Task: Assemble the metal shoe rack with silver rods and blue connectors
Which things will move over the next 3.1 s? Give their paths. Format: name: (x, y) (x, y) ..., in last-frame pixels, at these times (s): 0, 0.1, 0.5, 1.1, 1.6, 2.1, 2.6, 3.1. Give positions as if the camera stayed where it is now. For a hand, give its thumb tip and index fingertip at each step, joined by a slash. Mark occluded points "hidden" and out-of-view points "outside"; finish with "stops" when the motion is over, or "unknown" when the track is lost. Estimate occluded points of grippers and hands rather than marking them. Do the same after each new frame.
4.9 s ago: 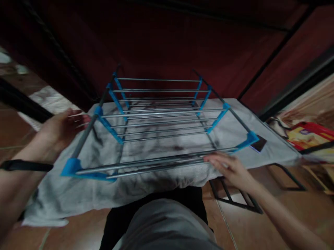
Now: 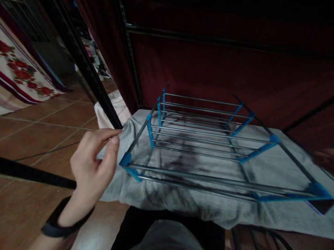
metal shoe rack with silver rods and blue connectors: (201, 146) (201, 146) (197, 144) (194, 141) stops
left hand: (124, 144)/(127, 136) (120, 133)/(123, 131) (142, 120)/(144, 122) (152, 121)/(152, 121) (152, 119)/(153, 122) (153, 115)/(155, 122) (155, 115)/(155, 121) (154, 119)/(156, 119)

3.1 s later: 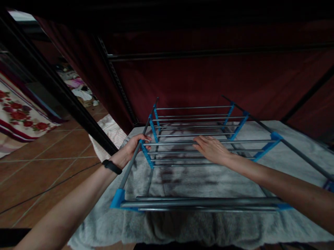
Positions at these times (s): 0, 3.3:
left hand: (147, 140)/(150, 139) (137, 209)/(128, 198)
right hand: (194, 145)/(193, 143) (331, 234)/(318, 216)

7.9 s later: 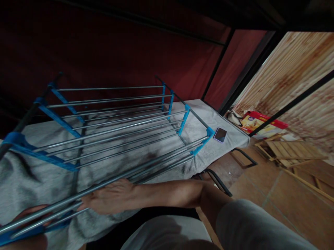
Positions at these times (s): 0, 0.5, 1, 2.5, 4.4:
metal shoe rack with silver rods and blue connectors: (130, 140) (131, 140) (129, 141) (132, 138) (134, 134)
right hand: (82, 210)/(88, 210) (82, 211)/(88, 212) (136, 204)/(126, 204) (168, 168)/(164, 167) (173, 167)/(167, 164)

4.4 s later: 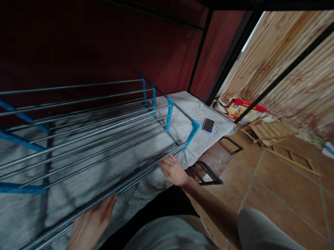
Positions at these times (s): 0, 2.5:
metal shoe rack with silver rods and blue connectors: (110, 139) (116, 146)
right hand: (161, 168)/(154, 165) (184, 153)/(186, 152)

